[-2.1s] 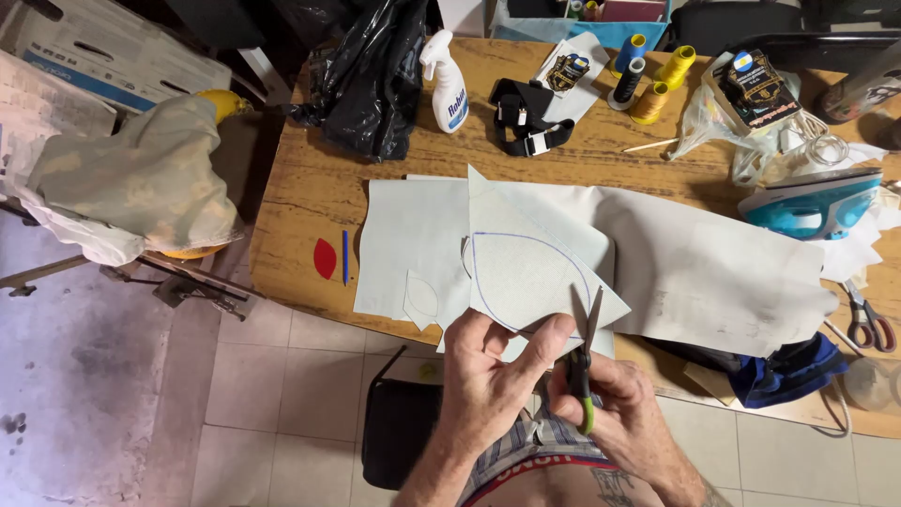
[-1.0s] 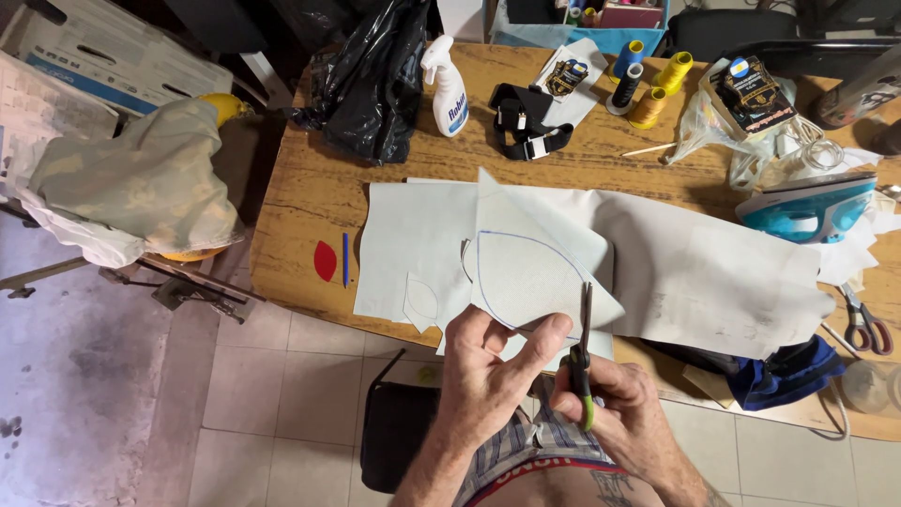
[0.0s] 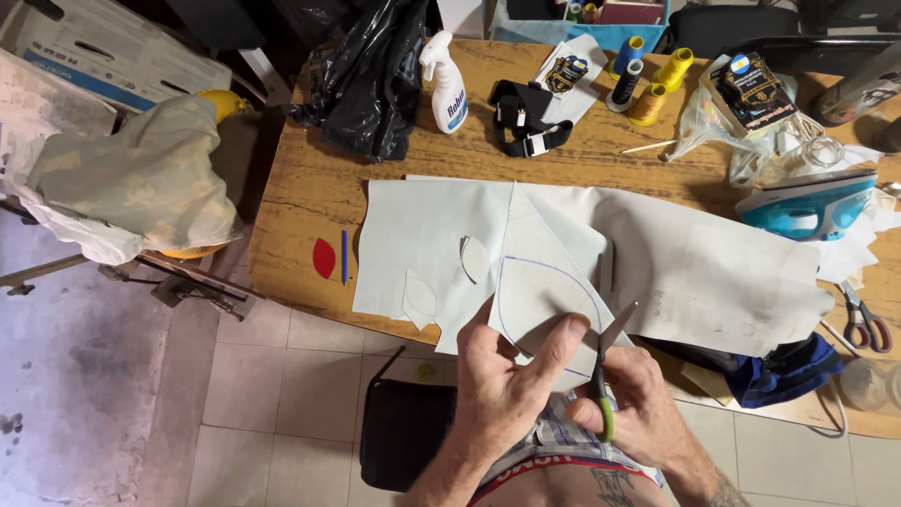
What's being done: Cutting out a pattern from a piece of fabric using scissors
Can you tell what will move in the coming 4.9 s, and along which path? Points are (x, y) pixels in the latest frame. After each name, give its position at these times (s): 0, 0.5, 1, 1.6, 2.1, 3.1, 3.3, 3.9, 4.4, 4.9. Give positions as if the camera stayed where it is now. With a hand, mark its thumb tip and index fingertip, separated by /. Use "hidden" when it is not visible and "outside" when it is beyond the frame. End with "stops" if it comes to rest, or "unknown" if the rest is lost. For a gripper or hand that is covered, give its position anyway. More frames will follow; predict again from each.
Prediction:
white fabric piece with bold blue leaf outline: (549, 313) (547, 311) (545, 309) (544, 305) (545, 304) (565, 320) (566, 319) (564, 322) stops
left hand: (580, 323)/(565, 328) (576, 322)/(563, 311) (573, 323)/(563, 312) (571, 324)/(563, 304) (573, 324)/(567, 307) (587, 349)/(574, 329) (591, 343)/(565, 344) (588, 346)/(580, 330) (585, 349)/(574, 336) (580, 349)/(573, 341)
right hand: (573, 412)/(573, 384) (565, 417)/(567, 401) (568, 419)/(565, 404) (569, 415)/(572, 403) (564, 411)/(572, 406) (586, 412)/(593, 389) (587, 414)/(593, 392) (582, 416)/(580, 391) (581, 417)/(595, 399) (577, 414)/(590, 403)

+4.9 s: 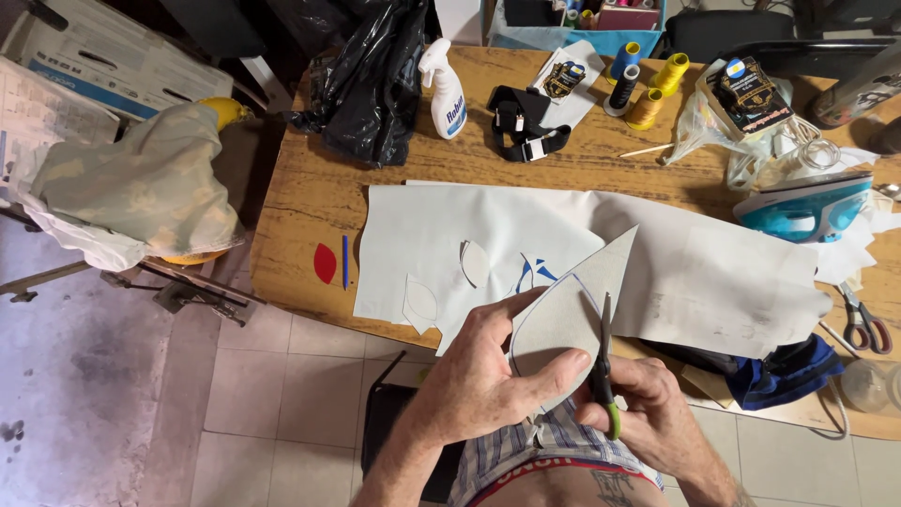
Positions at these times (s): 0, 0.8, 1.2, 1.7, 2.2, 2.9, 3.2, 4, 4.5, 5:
scissors with green and black handles: (602, 362) (594, 358) (602, 370) (609, 378) (611, 375) (609, 367) (606, 363) (605, 334) (589, 293) (612, 264)
white fabric piece with bold blue leaf outline: (558, 332) (549, 326) (557, 351) (562, 360) (564, 361) (563, 356) (558, 353) (560, 329) (555, 292) (556, 298)
left hand: (578, 354)/(572, 345) (567, 354)/(538, 290) (591, 344)/(567, 349) (593, 350)/(588, 349) (597, 356)/(577, 345) (593, 350)/(572, 350) (591, 349)/(574, 349) (592, 325)/(590, 317) (583, 282)/(576, 292) (559, 315)/(560, 280)
right hand: (577, 418)/(590, 407) (570, 412)/(583, 409) (579, 423)/(585, 410) (588, 431)/(578, 387) (589, 433)/(591, 407) (582, 421)/(600, 413) (580, 417)/(598, 410) (582, 379)/(572, 362) (576, 323)/(589, 347) (585, 289)/(605, 261)

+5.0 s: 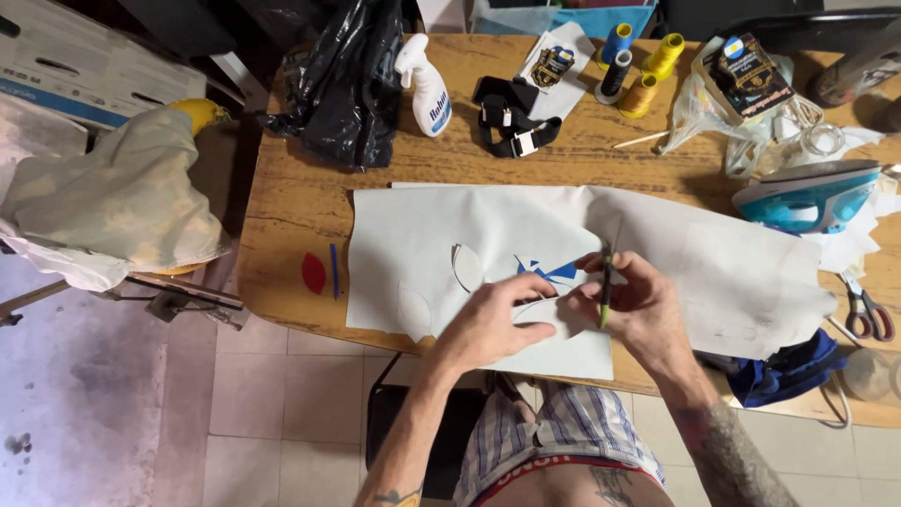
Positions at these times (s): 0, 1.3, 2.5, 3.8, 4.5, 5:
scissors with green and black handles: (607, 279) (562, 391) (566, 393) (564, 385) (587, 390) (588, 389)
white fabric piece with bold blue leaf outline: (549, 315) (497, 318) (499, 326) (498, 324) (530, 345) (529, 345)
left hand: (553, 334)/(553, 295) (540, 369)/(497, 312) (545, 381)/(495, 314) (541, 377)/(492, 312) (562, 402)/(530, 351) (560, 404)/(532, 354)
right hand: (579, 306)/(599, 276) (535, 452)/(544, 428) (539, 461)/(556, 437) (536, 450)/(547, 436) (557, 443)/(552, 407) (558, 447)/(556, 411)

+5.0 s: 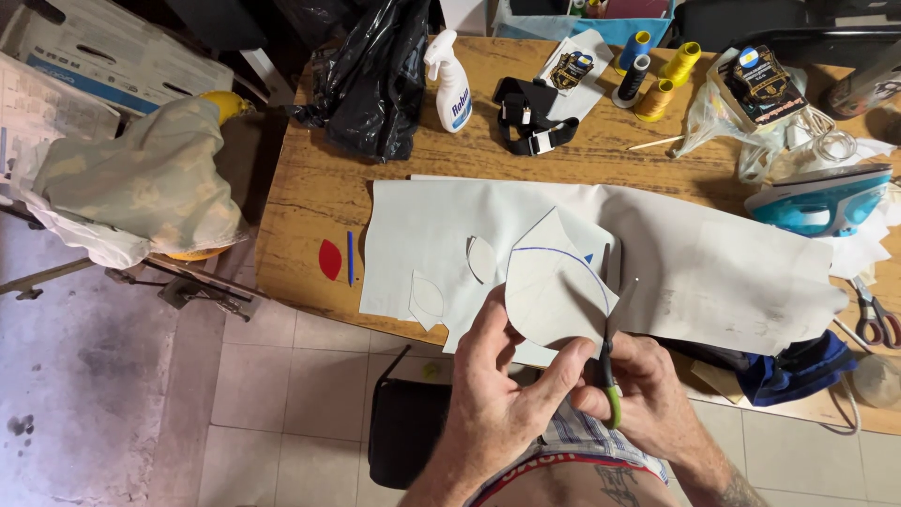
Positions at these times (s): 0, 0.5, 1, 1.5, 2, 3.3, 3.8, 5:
white fabric piece with bold blue leaf outline: (556, 296) (554, 294) (553, 293) (556, 291) (558, 285) (570, 314) (568, 309) (565, 307)
left hand: (585, 350)/(558, 304) (579, 347)/(555, 305) (576, 345)/(552, 300) (576, 344)/(551, 309) (577, 336)/(555, 311) (595, 321)/(577, 285) (591, 319)/(572, 284) (590, 315)/(576, 266)
right hand: (577, 403)/(574, 376) (572, 402)/(574, 377) (572, 398)/(578, 376) (572, 396)/(579, 382) (572, 394)/(576, 380) (581, 398)/(588, 384) (579, 395)/(582, 379) (581, 391)/(589, 390)

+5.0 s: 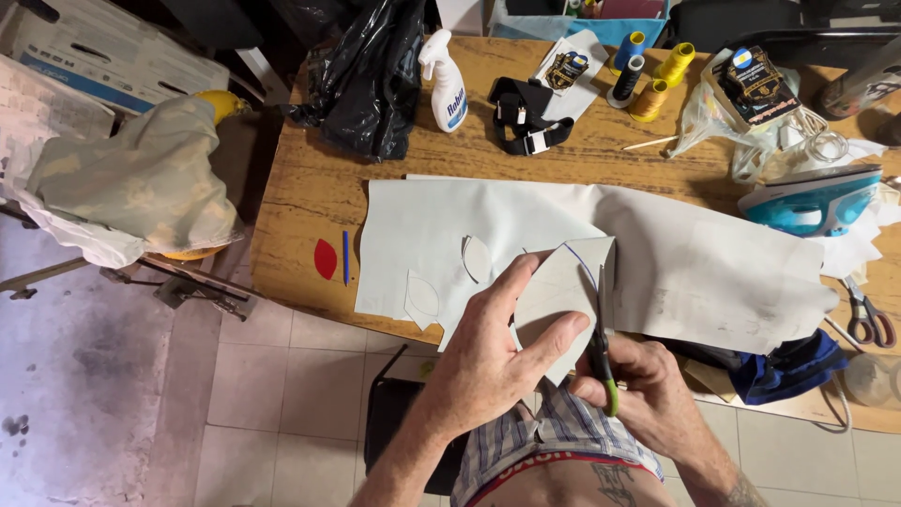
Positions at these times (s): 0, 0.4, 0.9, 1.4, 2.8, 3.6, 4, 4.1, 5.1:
scissors with green and black handles: (601, 342) (599, 341) (611, 341) (613, 346) (610, 342) (615, 342) (615, 343) (615, 341) (616, 299)
white fabric piece with bold blue leaf outline: (556, 307) (554, 299) (568, 321) (571, 325) (565, 328) (565, 338) (571, 336) (572, 334) (576, 295)
left hand: (581, 315)/(567, 267) (581, 309)/(576, 271) (598, 315)/(591, 263) (598, 322)/(595, 268) (596, 325)/(595, 281) (597, 340)/(600, 287) (601, 340)/(608, 294) (602, 339)/(609, 295) (602, 292)/(603, 262)
right hand: (573, 390)/(582, 390) (572, 390)/(588, 386) (577, 389)/(568, 365) (580, 389)/(576, 372) (580, 393)/(598, 387) (581, 390)/(579, 374) (585, 382)/(581, 360) (585, 383)/(581, 361) (590, 340)/(583, 334)

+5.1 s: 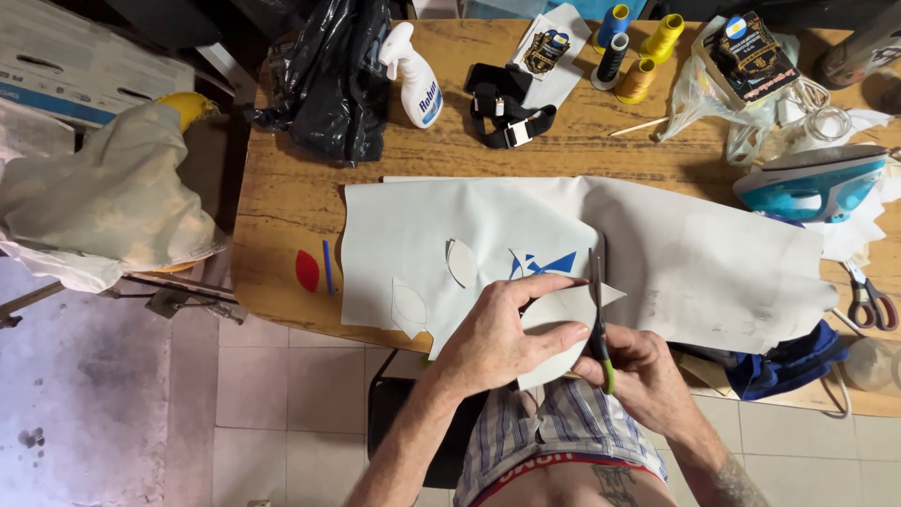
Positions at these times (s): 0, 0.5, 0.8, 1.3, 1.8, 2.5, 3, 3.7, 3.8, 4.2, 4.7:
scissors with green and black handles: (598, 324) (590, 298) (596, 331) (602, 346) (595, 369) (551, 399) (561, 423) (571, 425) (570, 424) (565, 416) (563, 413)
white fabric piece with bold blue leaf outline: (555, 327) (529, 292) (465, 263) (465, 263) (465, 263) hidden hidden hidden hidden hidden hidden
white fabric piece with thin blue leaf outline: (408, 307) (408, 307) (408, 307) (411, 304) (410, 300) (474, 367) (488, 392) (492, 401) (491, 396) (481, 392) (479, 395)
left hand: (580, 329)/(582, 289) (543, 275)/(537, 258) (489, 330)/(476, 319) (424, 309)/(392, 317) (425, 309)/(422, 316) (518, 387)/(489, 336) (534, 397)/(499, 353) (544, 403)/(514, 366) (542, 400)/(510, 357) (536, 393)/(505, 351) (535, 396)/(501, 346)
right hand: (572, 371)/(566, 361) (578, 319)/(583, 339) (587, 353)/(593, 369) (594, 373)/(602, 390) (585, 399)/(586, 401) (537, 453)/(536, 438) (540, 486)/(543, 464) (548, 489)/(552, 462) (544, 489)/(551, 464) (539, 480)/(544, 459) (533, 473)/(544, 463)

